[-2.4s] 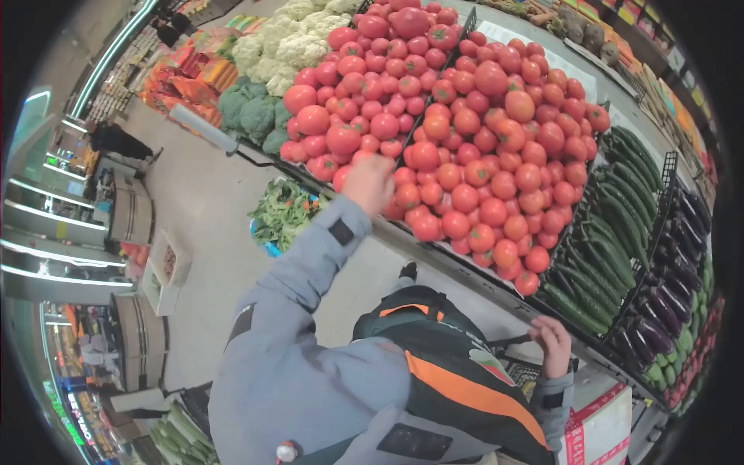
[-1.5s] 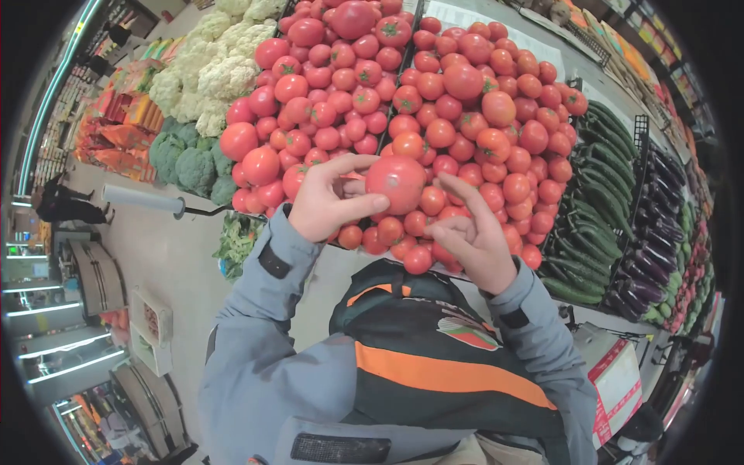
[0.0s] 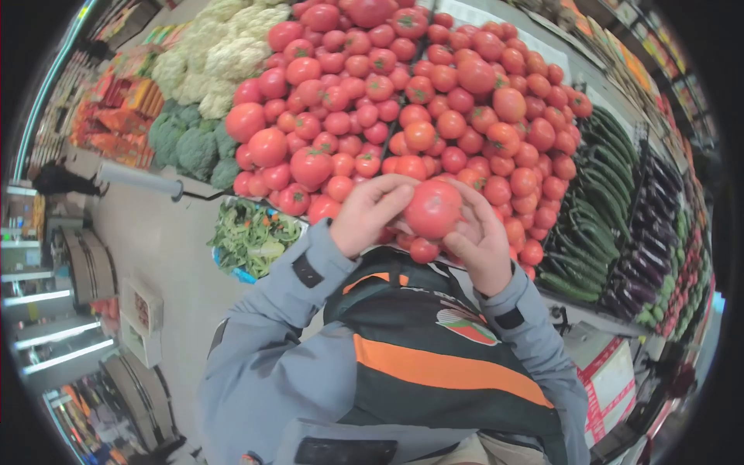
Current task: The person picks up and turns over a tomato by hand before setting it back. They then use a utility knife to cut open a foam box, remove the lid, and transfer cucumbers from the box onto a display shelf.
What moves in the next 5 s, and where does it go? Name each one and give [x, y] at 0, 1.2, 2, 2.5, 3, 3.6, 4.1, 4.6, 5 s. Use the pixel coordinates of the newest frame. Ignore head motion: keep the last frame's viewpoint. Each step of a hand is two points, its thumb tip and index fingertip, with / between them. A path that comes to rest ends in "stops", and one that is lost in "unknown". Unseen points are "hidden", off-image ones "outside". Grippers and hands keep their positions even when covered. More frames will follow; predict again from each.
large red tomato: [434, 209] [428, 240] [416, 223] [384, 163] [379, 150] [374, 135] hidden hidden hidden
left hand: [411, 188]/[423, 187] [432, 263]/[443, 211] [421, 247]/[430, 201] [383, 184]/[393, 144] [362, 159]/[366, 125] [453, 217]/[463, 218] [508, 358]/[508, 363] [576, 397]/[574, 393] [606, 398]/[605, 397]
right hand: [446, 234]/[449, 183] [452, 208]/[417, 223] [444, 215]/[410, 224] [442, 225]/[424, 222] [439, 231]/[419, 232] [463, 249]/[448, 248] [513, 384]/[505, 366] [452, 436]/[454, 423] [477, 407]/[474, 403]

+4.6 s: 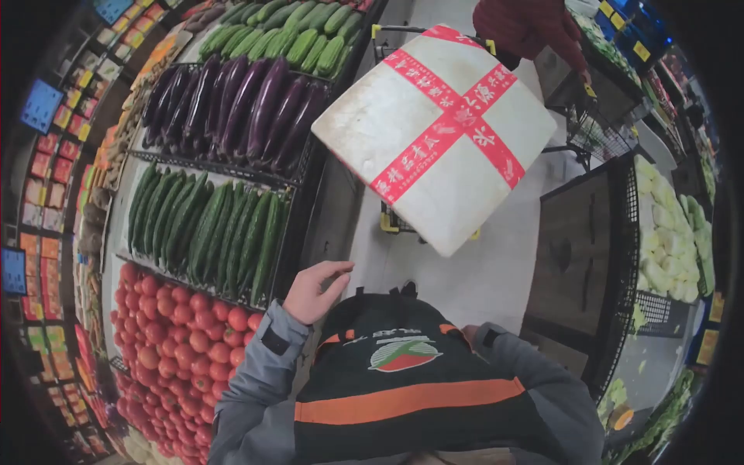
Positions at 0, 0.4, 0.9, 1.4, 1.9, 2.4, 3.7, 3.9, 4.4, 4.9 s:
black utility knife: hidden hidden hidden hidden hidden [550, 236] [508, 56] [489, 46] [476, 40] [494, 49]
white foam box: [439, 157] [439, 157] [439, 157] [439, 157] [431, 146] [408, 155] [416, 166] stops
left hand: [347, 277]/[351, 267] [358, 188]/[366, 178] [348, 142]/[359, 137] [345, 108]/[354, 102] [363, 116]/[352, 97] [353, 107]/[336, 105] [505, 191]/[506, 168] [509, 193]/[507, 168] stops
right hand: [469, 353]/[458, 344] [440, 316]/[440, 314] [443, 325]/[446, 340] [463, 290]/[459, 300] [477, 305]/[477, 302] [556, 257]/[556, 250] [519, 60]/[507, 62] [501, 49]/[488, 48] [488, 45]/[475, 44] [506, 52]/[493, 52]

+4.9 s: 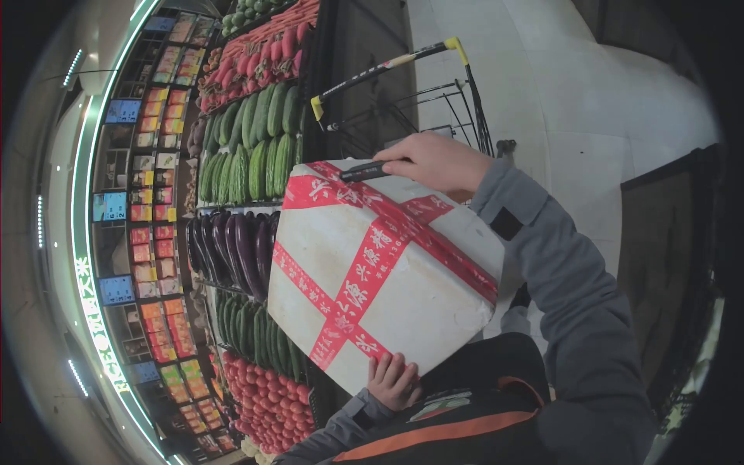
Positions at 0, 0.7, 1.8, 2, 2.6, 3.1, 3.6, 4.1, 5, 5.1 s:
black utility knife: [366, 171] [522, 283] [435, 396] [408, 407] [359, 425] [297, 383] [285, 338] [287, 353] [364, 410] [348, 410]
white foam lid with red tape: [363, 293] [363, 293] [363, 293] [363, 293] [363, 293] [363, 293] [363, 293] [363, 293] [343, 316] [300, 321]
left hand: [420, 383]/[413, 363] [418, 383]/[413, 362] [337, 428]/[328, 421] [307, 425]/[295, 418] [316, 415]/[319, 409] [285, 385]/[294, 370] [280, 343]/[281, 327] [287, 358]/[288, 348] [361, 414]/[364, 402] [346, 416]/[349, 402]
right hand: [385, 166]/[380, 161] [551, 291]/[532, 272] [429, 409]/[445, 391] [401, 422]/[420, 408] [362, 437]/[366, 424] [362, 422]/[374, 413] [336, 423]/[355, 408] [345, 422]/[362, 409] [326, 439]/[334, 431] outside/[286, 444]

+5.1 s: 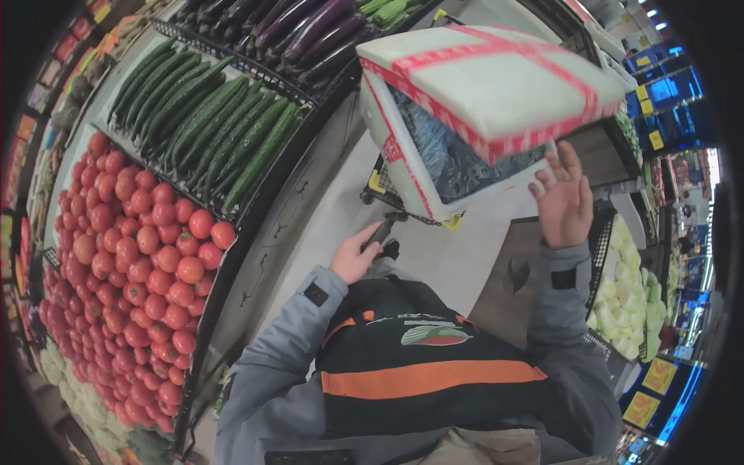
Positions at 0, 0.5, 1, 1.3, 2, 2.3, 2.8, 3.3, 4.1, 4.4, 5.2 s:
black utility knife: [378, 236] [485, 207] [547, 129] [508, 55] [583, 144] [444, 105] [488, 60] [389, 58] [484, 37] [533, 48] [584, 244]
white foam lid with red tape: [494, 79] [485, 98] [454, 13] [469, 23] outside outside outside outside outside outside [500, 34]
blue plastic liner bag: [456, 157] [456, 157] [456, 157] [499, 89] [469, 119] [460, 129] stops
left hand: [376, 244]/[379, 225] [465, 162]/[450, 140] [451, 28]/[421, 14] [434, 24]/outside outside outside outside outside outside outside [524, 6]/[537, 3]
right hand: [585, 177]/[558, 143] [499, 184]/[474, 181] [539, 124]/[526, 115] [491, 51]/[508, 40] [566, 136]/[571, 128] [453, 112]/[450, 112] [493, 71]/[485, 55] [418, 65]/[391, 56] [488, 45]/[475, 37] [544, 59]/[539, 62] [584, 249]/[582, 249]

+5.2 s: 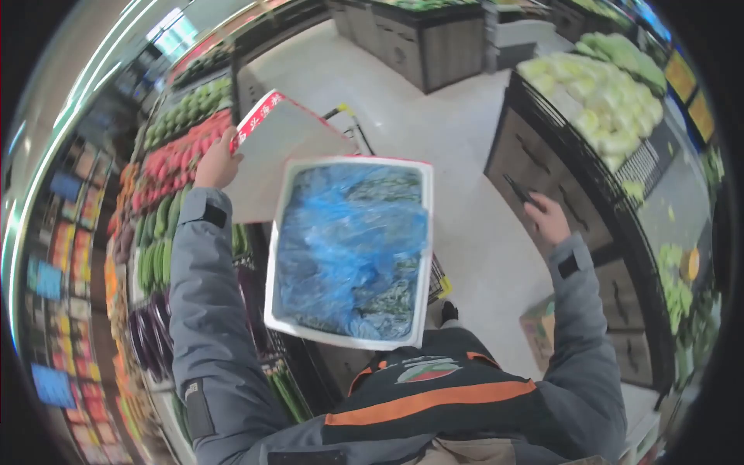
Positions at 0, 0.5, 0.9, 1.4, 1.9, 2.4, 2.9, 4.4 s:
black utility knife: [522, 194] [498, 296] [485, 359] [451, 384] hidden hidden hidden hidden
white foam lid with red tape: [279, 145] [299, 164] stops
blue plastic liner bag: [352, 246] [352, 246] [352, 246] [352, 246] [352, 246] [348, 255] [325, 241] [353, 273]
left hand: [237, 154]/[235, 131] [341, 153]/[333, 136] [256, 299]/[246, 284] [278, 326]/[258, 318] [277, 320]/[269, 314] [280, 327]/[266, 324] [235, 327]/[237, 313] [355, 368]/[356, 360]
right hand: [526, 204]/[527, 195] [504, 306]/[496, 303] [489, 367]/[488, 369] [439, 398]/[456, 385] [425, 299]/[428, 287] [351, 202]/[345, 200] [285, 137]/[290, 106] [462, 209]/[458, 209]

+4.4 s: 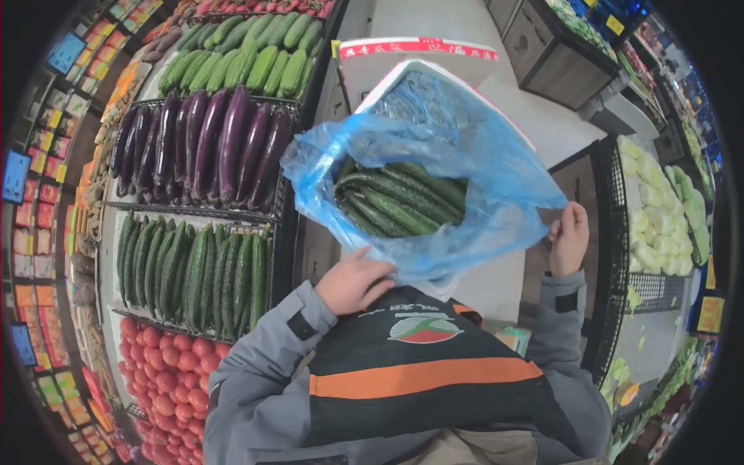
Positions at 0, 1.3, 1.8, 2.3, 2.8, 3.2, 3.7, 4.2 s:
blue plastic liner bag: [424, 186] [411, 190] [415, 180] [433, 180] [446, 164] [446, 164] [439, 166] [444, 176]
left hand: [393, 285]/[393, 276] [398, 296]/[411, 294] [322, 246]/[329, 246] [346, 99]/[337, 111] [344, 60]/[333, 57] [428, 99]/[420, 93] [419, 68]/[386, 56] [410, 50]/[393, 62]
right hand: [569, 207]/[564, 204] [474, 300]/[466, 283] [519, 273]/[531, 253] [555, 166]/[552, 172] [578, 96]/[582, 108] [507, 146]/[518, 155] [509, 154]/[516, 158] [565, 156]/[563, 159]

